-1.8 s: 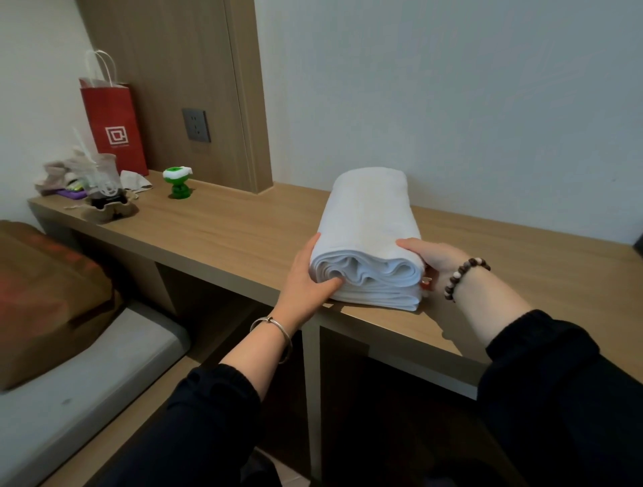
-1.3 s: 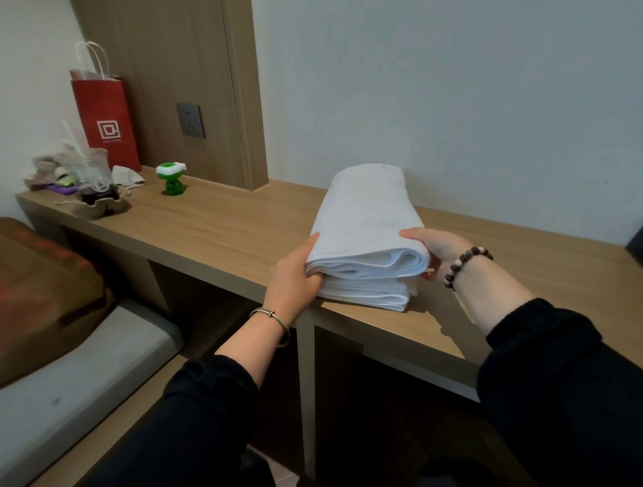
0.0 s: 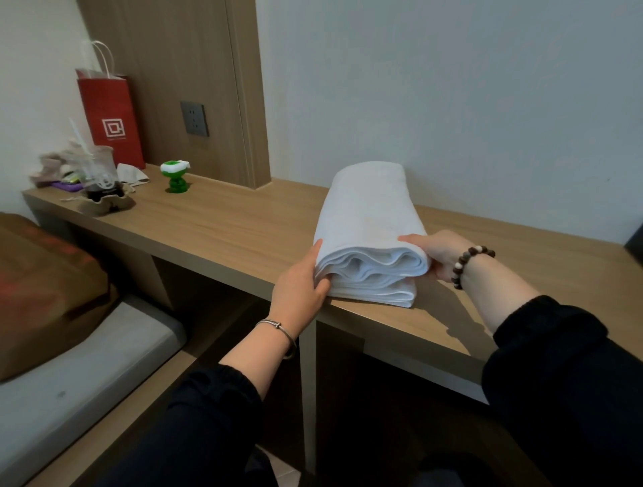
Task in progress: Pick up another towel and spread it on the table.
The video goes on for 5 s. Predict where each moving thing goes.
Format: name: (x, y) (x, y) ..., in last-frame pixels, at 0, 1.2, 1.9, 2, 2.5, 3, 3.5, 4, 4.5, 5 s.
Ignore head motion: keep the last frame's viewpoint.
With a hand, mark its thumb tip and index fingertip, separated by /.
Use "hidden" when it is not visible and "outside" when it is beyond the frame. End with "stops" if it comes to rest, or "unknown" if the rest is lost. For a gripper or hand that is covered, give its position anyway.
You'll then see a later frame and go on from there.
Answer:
thick folded white bath towel: (370, 231) (375, 232) (381, 233) (387, 235) (390, 231) (365, 226) stops
left hand: (324, 274)/(320, 233) (319, 270)/(336, 233) (305, 246)/(323, 227) (316, 230)/(325, 224) (333, 235)/(336, 224) (341, 267)/(346, 237) (300, 257)/(308, 250) (292, 269)/(308, 244) (309, 271)/(308, 243) (301, 268)/(317, 233)
right hand: (391, 240)/(397, 248) (391, 260)/(392, 265) (384, 276)/(391, 302) (361, 281)/(369, 306) (336, 286)/(366, 272) (390, 264)/(399, 253) (396, 268)/(398, 262) (392, 271)/(396, 269) stops

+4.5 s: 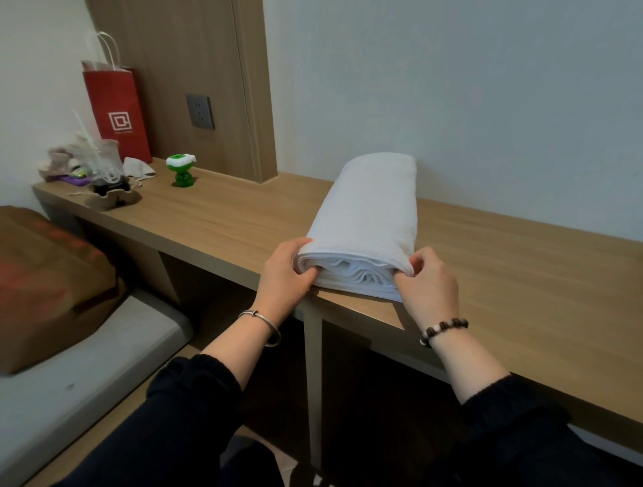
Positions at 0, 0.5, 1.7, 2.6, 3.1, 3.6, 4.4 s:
thick folded white bath towel: (366, 223) (369, 222) (394, 233) (380, 241) (350, 244) stops
left hand: (315, 268)/(314, 240) (306, 265)/(324, 230) (321, 221)/(330, 229) (331, 230)/(333, 204) (352, 204)/(332, 190) (354, 217)/(355, 194) (350, 216)/(349, 195)
right hand: (400, 270)/(407, 270) (404, 269)/(405, 268) (372, 260)/(371, 249) (464, 213)/(474, 201) (456, 227)/(464, 255) (467, 249)/(445, 219) (475, 224)/(479, 234)

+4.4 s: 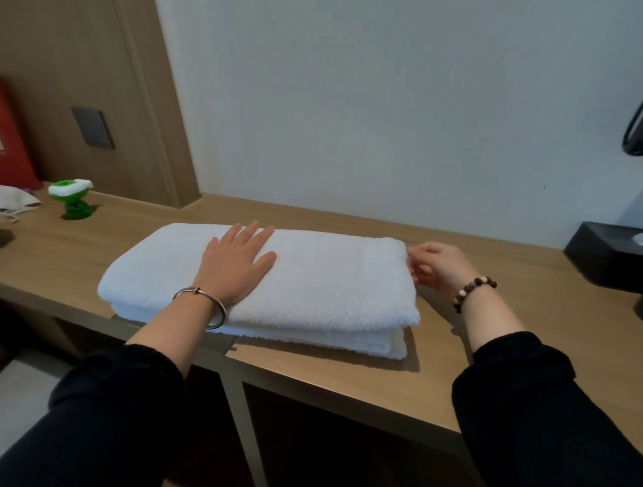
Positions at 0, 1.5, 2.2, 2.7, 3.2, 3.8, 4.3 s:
thick folded white bath towel: (271, 285) (279, 279) (286, 274) (290, 275) (289, 277) (291, 269) (287, 273)
left hand: (271, 249)/(270, 224) (234, 245)/(222, 226) (271, 233)/(275, 221) (271, 243)/(268, 232) (241, 241)/(240, 228) (192, 251)/(185, 232) (197, 248)/(188, 229)
right hand: (406, 248)/(410, 258) (329, 254)/(333, 229) (297, 236)/(306, 219) (313, 246)/(322, 231) (360, 242)/(379, 234) (297, 243)/(305, 232) (257, 238)/(269, 241)

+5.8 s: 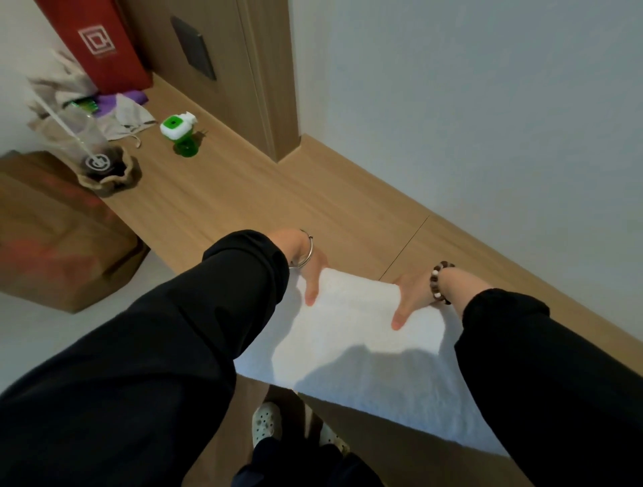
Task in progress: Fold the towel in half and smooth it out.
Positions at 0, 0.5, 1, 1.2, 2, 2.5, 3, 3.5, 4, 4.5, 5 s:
thick folded white bath towel: (360, 351) (314, 304) (123, 263) (40, 282) outside outside outside (35, 418) (69, 388) (58, 382) (68, 370)
left hand: (306, 307)/(315, 289) (229, 302)/(237, 277) outside outside outside outside outside outside outside outside outside
right hand: (393, 331)/(390, 313) (322, 293)/(323, 268) outside outside outside outside outside outside outside outside outside

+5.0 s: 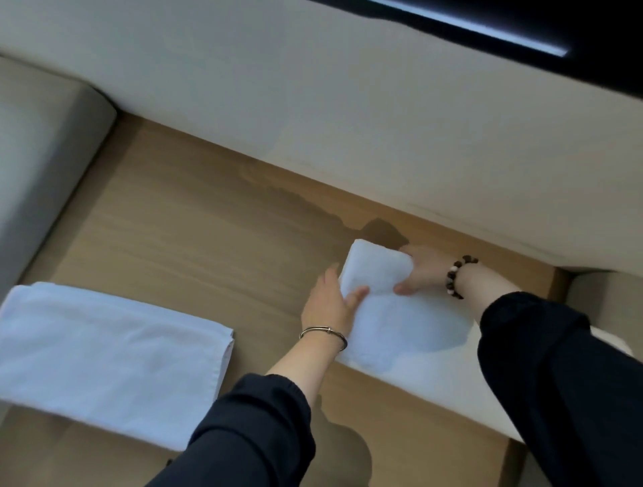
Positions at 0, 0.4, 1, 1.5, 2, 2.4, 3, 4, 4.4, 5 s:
thick folded white bath towel: (452, 341) (479, 355) (466, 302) stops
thin folded white towel: (111, 362) (111, 362) (111, 362) (111, 362) (99, 369) (163, 380) (249, 434) outside (505, 352) (505, 354)
left hand: (364, 285)/(340, 267) (398, 300)/(401, 262) (337, 306)/(343, 261) (94, 342)/(86, 296) (101, 367)/(70, 317) (149, 363)/(153, 311) (199, 388)/(209, 369) (457, 272)/(487, 244) (334, 350)/(371, 344) (341, 362)/(368, 358)
right hand: (393, 291)/(392, 267) (425, 301)/(438, 269) (403, 292)/(417, 260) (166, 331)/(188, 300) (109, 338)/(149, 320) (175, 356)/(196, 336) (291, 420)/(304, 392) outside (554, 453)/(548, 427) (565, 457)/(548, 428)

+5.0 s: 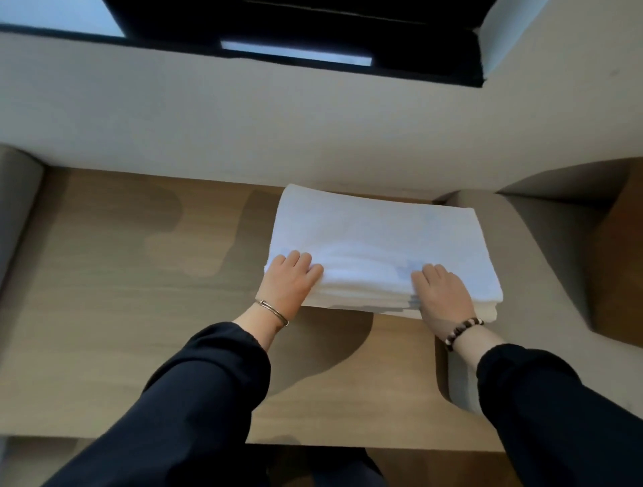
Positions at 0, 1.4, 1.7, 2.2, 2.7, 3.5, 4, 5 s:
thin folded white towel: (382, 244) (427, 267) (389, 268) (378, 258) (353, 262) (345, 258) (343, 264) (353, 253)
left hand: (284, 285)/(302, 279) (327, 183)/(305, 167) (309, 202)/(281, 196) (296, 239)/(287, 263) (304, 252)/(293, 263) (288, 257)/(278, 280) (292, 258)/(284, 271) (283, 279)/(287, 286)
right hand: (442, 301)/(425, 286) (485, 214)/(482, 223) (437, 227)/(433, 226) (367, 208)/(362, 217) (295, 191)/(315, 216) (277, 192)/(304, 212) (283, 192)/(307, 211) (306, 229)/(303, 231)

